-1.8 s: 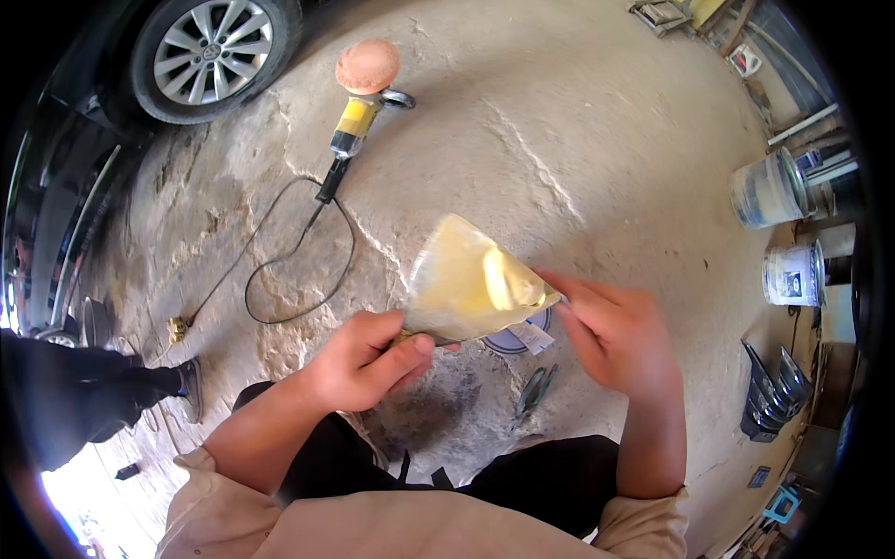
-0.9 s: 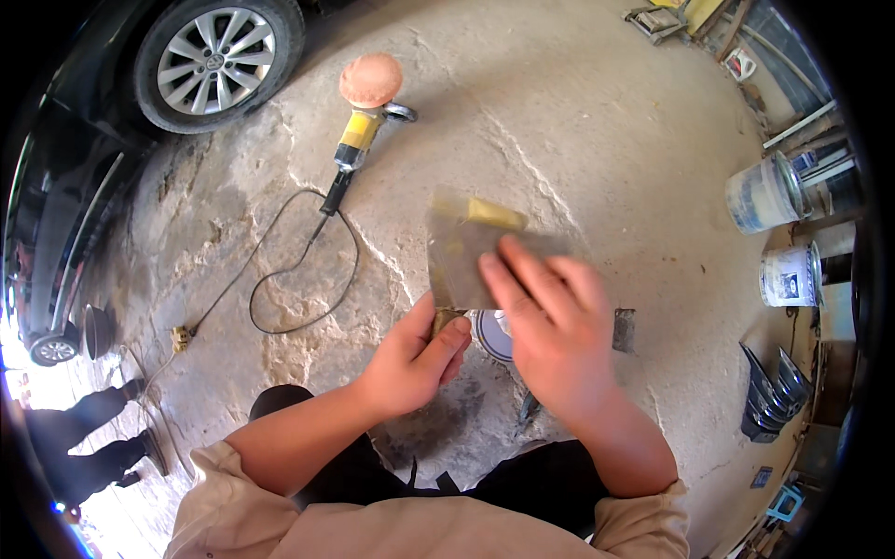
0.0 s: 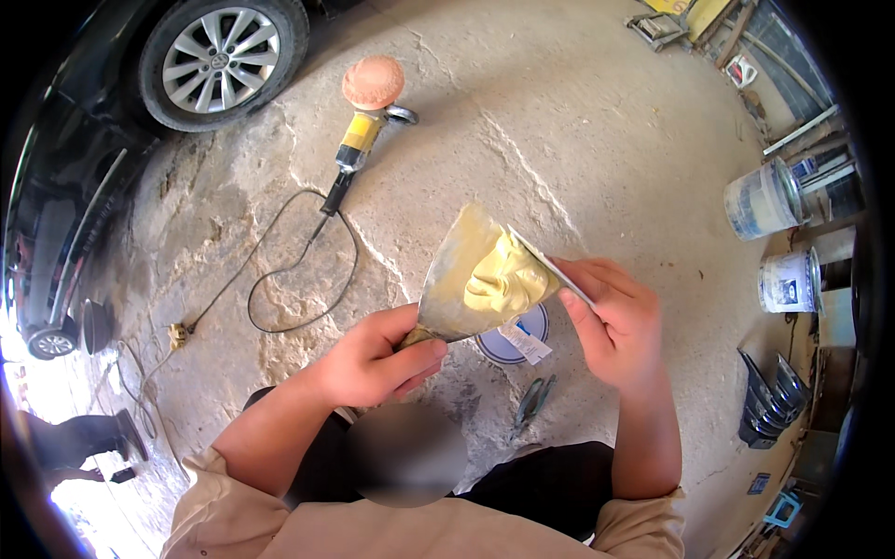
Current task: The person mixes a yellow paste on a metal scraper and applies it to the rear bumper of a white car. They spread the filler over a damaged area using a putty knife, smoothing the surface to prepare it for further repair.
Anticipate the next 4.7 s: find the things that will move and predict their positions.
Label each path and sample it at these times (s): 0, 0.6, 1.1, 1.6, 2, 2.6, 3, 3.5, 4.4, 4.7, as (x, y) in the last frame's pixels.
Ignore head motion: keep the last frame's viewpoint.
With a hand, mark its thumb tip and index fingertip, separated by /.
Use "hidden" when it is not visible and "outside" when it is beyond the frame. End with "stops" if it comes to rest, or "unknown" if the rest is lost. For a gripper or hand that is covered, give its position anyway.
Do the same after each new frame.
triangular putty knife with handle: (466, 286) (515, 315) (496, 305) (490, 297) (478, 300) (499, 311) (475, 276) (478, 296) (455, 284) (465, 237)
rectangular metal scraper plate: (551, 267) (506, 232) (651, 293) (618, 268) (550, 294) (580, 244) (655, 238) (553, 289) (497, 259) (481, 278)
left hand: (439, 351)/(450, 343) (438, 342)/(491, 299) (429, 338)/(465, 294) (454, 336)/(472, 350) (447, 342)/(465, 351) (455, 341)/(467, 374) (436, 313)/(457, 341) (445, 329)/(461, 347) (463, 333)/(470, 310) (458, 323)/(462, 317)
right hand: (569, 301)/(561, 287) (557, 292)/(531, 267) (671, 276)/(635, 245) (611, 295)/(615, 265) (566, 313)/(549, 279) (576, 290)/(562, 258) (647, 282)/(650, 244) (566, 318)/(558, 301) (527, 311)/(509, 268) (531, 306)/(511, 271)

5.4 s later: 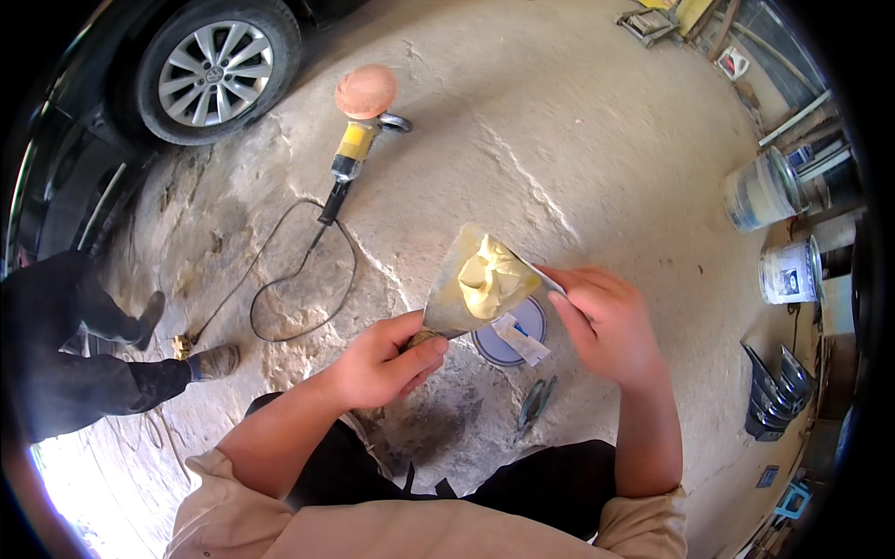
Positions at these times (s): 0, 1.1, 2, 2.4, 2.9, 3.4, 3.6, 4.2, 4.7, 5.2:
triangular putty knife with handle: (466, 291) (481, 289) (452, 242) (440, 305) (469, 313) (493, 336) (523, 339) (463, 291) (465, 340) (483, 320)
rectangular metal scraper plate: (538, 275) (628, 259) (481, 303) (494, 282) (554, 307) (540, 271) (508, 261) (663, 241) (521, 321) (623, 255)
left hand: (443, 347)/(444, 348) (450, 343)/(451, 358) (446, 355)/(442, 350) (442, 356)/(439, 356) (441, 374)/(443, 376) (442, 382)/(466, 335) (435, 372)/(489, 333) (441, 360)/(460, 351) (456, 385)/(469, 387) (450, 374)/(467, 375)
right hand: (565, 299)/(551, 282) (618, 296)/(615, 272) (530, 344)/(506, 304) (518, 342)/(498, 299) (563, 324)/(550, 290) (557, 304)/(543, 296) (570, 313)/(536, 289) (674, 286)/(677, 247) (558, 339)/(537, 308) (598, 307)/(599, 282)

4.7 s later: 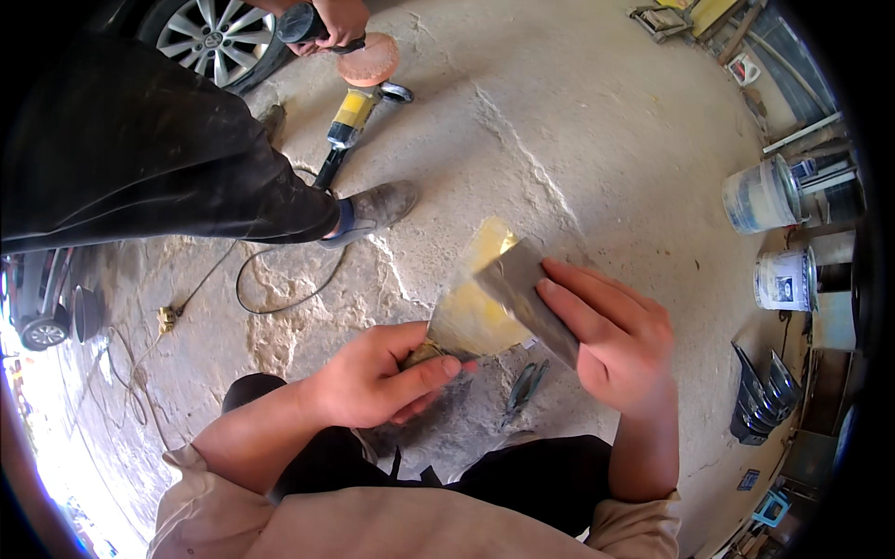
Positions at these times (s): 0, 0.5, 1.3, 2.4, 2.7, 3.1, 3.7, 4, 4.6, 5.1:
triangular putty knife with handle: (464, 316) (484, 294) (434, 274) hidden hidden hidden hidden hidden hidden hidden
rectangular metal scraper plate: (529, 296) (638, 234) (576, 248) hidden hidden hidden hidden hidden hidden hidden
left hand: (453, 365)/(466, 367) (447, 352)/(464, 354) (422, 349)/(437, 342) unknown
right hand: (566, 319)/(549, 283) (609, 288)/(611, 261) (591, 272)/(585, 253) unknown

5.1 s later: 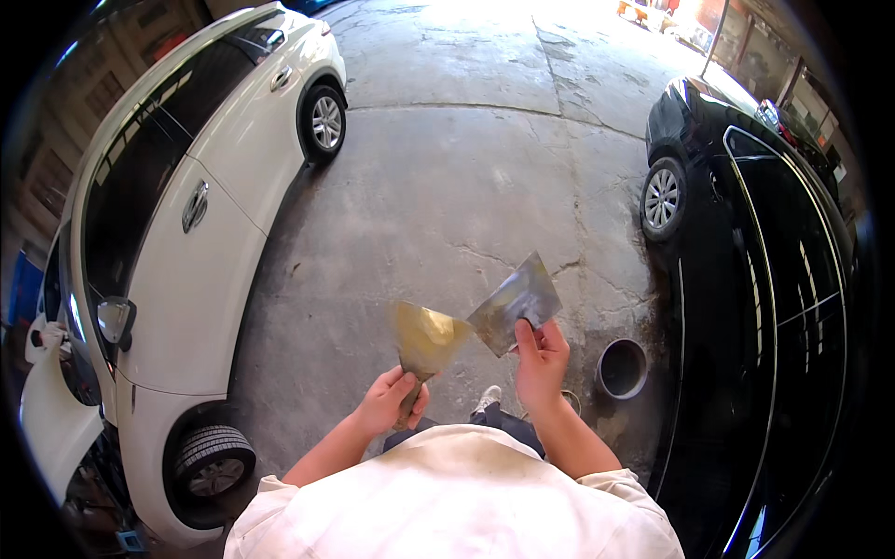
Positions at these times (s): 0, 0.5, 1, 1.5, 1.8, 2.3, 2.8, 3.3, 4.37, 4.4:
triangular putty knife with handle: (424, 344) (449, 230) (458, 119) (438, 94) (441, 59) (443, 34) (437, 26) (413, 18) (388, 18) (387, 18)
rectangular metal scraper plate: (515, 305) (487, 220) (473, 125) (472, 50) (476, 38) (450, 20) (447, 13) (432, 12) (393, 7) (391, 6)
left hand: (416, 375)/(432, 381) (435, 248)/(450, 251) (439, 144)/(447, 116) (430, 108)/(431, 93) (441, 65)/(445, 68) (438, 39)/(442, 41) (431, 29)/(434, 31) (419, 19)/(420, 20) (384, 23)/(384, 16) (382, 24)/(382, 17)
right hand: (521, 328)/(521, 317) (505, 224)/(487, 210) (471, 110)/(463, 110) (478, 46)/(471, 45) (480, 43)/(479, 39) (458, 23)/(445, 17) (449, 17)/(446, 15) (436, 11)/(434, 11) (394, 5)/(391, 8) (392, 4)/(389, 7)

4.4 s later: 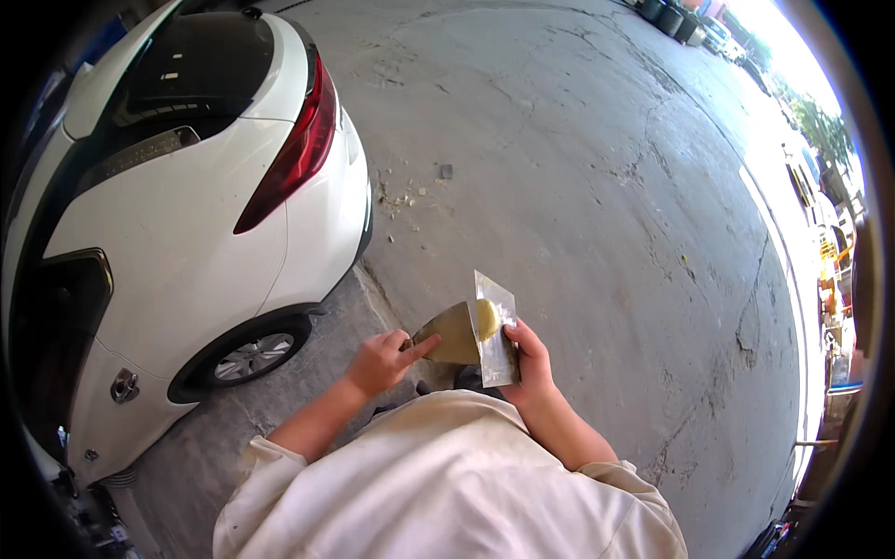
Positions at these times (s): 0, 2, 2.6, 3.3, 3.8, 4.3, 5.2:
triangular putty knife with handle: (449, 338) hidden hidden hidden hidden hidden (319, 53)
rectangular metal scraper plate: (496, 328) (322, 107) (318, 104) (321, 112) (329, 118) (332, 130) (380, 110)
left hand: (399, 364)/(421, 340) (282, 36)/(269, 43) (300, 34)/(293, 37) (305, 34)/(300, 40) (313, 35)/(312, 39) (291, 33)/(273, 40) (319, 52)/(321, 63)
right hand: (506, 331)/(490, 318) (332, 111)/(322, 108) (328, 108)/(319, 104) (332, 120)/(324, 108) (338, 128)/(331, 113) (340, 142)/(334, 124) (387, 112)/(386, 105)

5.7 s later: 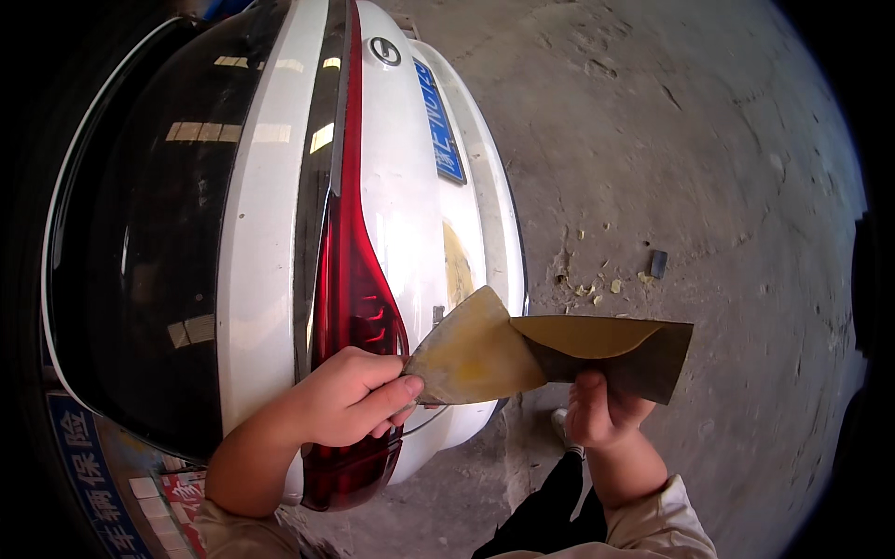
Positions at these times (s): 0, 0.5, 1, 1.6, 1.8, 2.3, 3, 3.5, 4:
triangular putty knife with handle: (466, 356) (446, 340) (471, 371) (486, 392) (484, 392) (345, 257) (447, 336) (390, 274) (461, 343)
rectangular metal scraper plate: (604, 355) (542, 355) (530, 358) (569, 379) (647, 345) (565, 299) (541, 351) (550, 302) (529, 375)
left hand: (417, 383)/(392, 412) (400, 371)/(394, 396) (404, 377)/(467, 357) (410, 388)/(488, 381) (406, 379)/(465, 366) (321, 306)/(356, 304) (406, 365)/(396, 395) (392, 346)/(403, 332) (401, 362)/(467, 336)
right hand: (578, 374)/(609, 337) (552, 376)/(530, 335) (531, 364)/(503, 317) (599, 369)/(558, 327) (667, 336)/(634, 293) (577, 309)/(574, 291) (536, 365)/(523, 322) (565, 317)/(561, 288) (541, 366)/(517, 302)

